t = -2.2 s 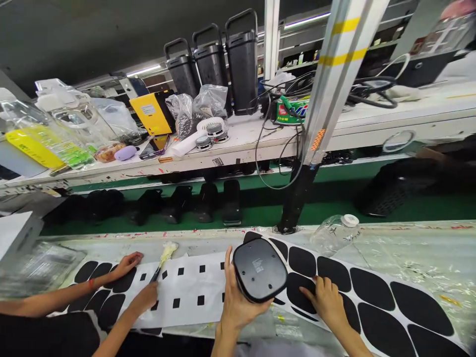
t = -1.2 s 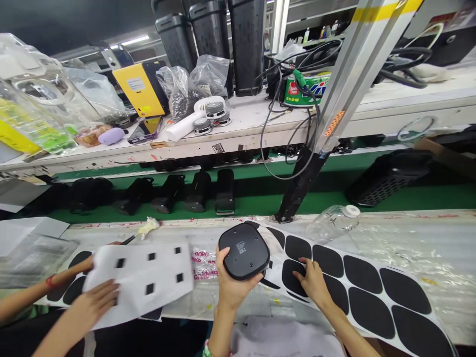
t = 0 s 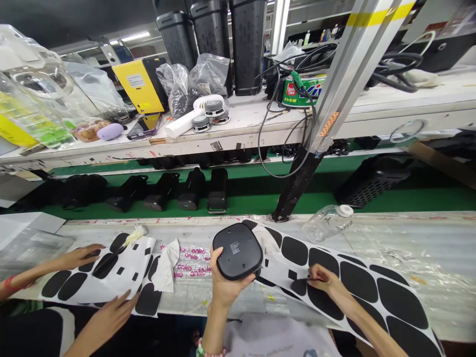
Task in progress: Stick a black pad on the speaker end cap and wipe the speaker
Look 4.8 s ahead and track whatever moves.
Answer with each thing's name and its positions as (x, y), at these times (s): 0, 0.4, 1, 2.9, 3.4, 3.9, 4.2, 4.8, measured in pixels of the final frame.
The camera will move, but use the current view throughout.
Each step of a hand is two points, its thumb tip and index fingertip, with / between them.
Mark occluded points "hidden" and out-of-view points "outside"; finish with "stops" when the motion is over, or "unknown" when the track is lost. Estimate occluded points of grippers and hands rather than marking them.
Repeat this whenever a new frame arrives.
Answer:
black speaker with handle: (237, 252) (245, 258) (246, 267) hidden hidden hidden (247, 267) (248, 267)
black pad with square hole: (302, 286) (306, 251) (247, 267) stops
left hand: (220, 282)/(200, 263) (258, 285)/(217, 249) (267, 298)/(220, 249) unknown
right hand: (311, 278)/(318, 279) (317, 246)/(321, 244) (249, 256)/(260, 248) (245, 253)/(257, 246) (245, 252)/(257, 247) (243, 252)/(256, 247) (243, 251)/(256, 247) (247, 251)/(256, 250)

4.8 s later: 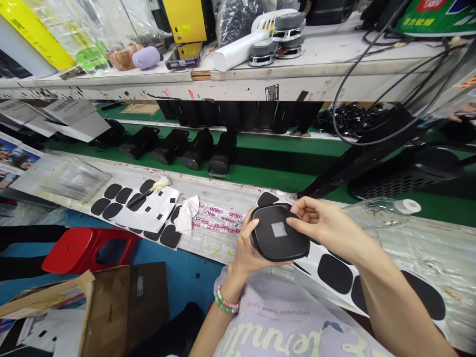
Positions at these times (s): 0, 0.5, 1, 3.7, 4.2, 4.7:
white wiping cloth: hidden hidden hidden (265, 220) (269, 224) (319, 237)
right hand: (284, 218)/(293, 219) (259, 227)/(256, 200) (311, 209)/(301, 196) (279, 239)/(270, 226) (265, 238)/(257, 226) (319, 228)/(315, 233)

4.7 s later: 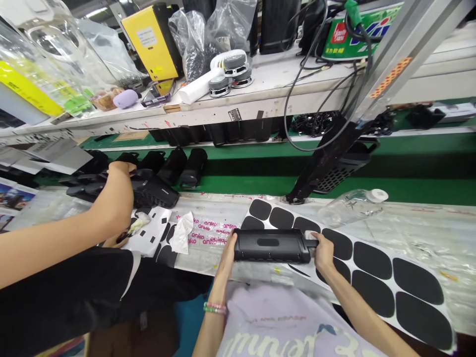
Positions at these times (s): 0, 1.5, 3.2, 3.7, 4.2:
black speaker with handle: (271, 246) (272, 217) (286, 231) (318, 260) (261, 216)
white wiping cloth: (312, 237) (364, 198) (400, 228) hidden hidden
left hand: (237, 236)/(237, 231) (202, 223)/(203, 204) (222, 217)/(229, 215) (206, 225)/(209, 207) (196, 224)/(199, 208)
right hand: (310, 228)/(308, 234) (371, 203)/(354, 197) (388, 209)/(373, 218) unknown

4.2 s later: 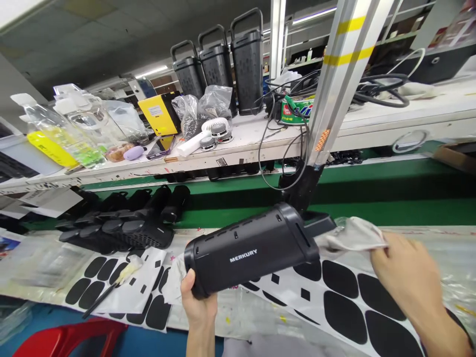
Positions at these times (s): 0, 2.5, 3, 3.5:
black speaker with handle: (251, 251) (297, 280) (256, 278) (253, 279)
white wiping cloth: hidden hidden (295, 172) (259, 228)
left hand: (188, 265)/(192, 247) (229, 305)/(241, 258) (256, 302)/(225, 225) (257, 287)/(218, 228)

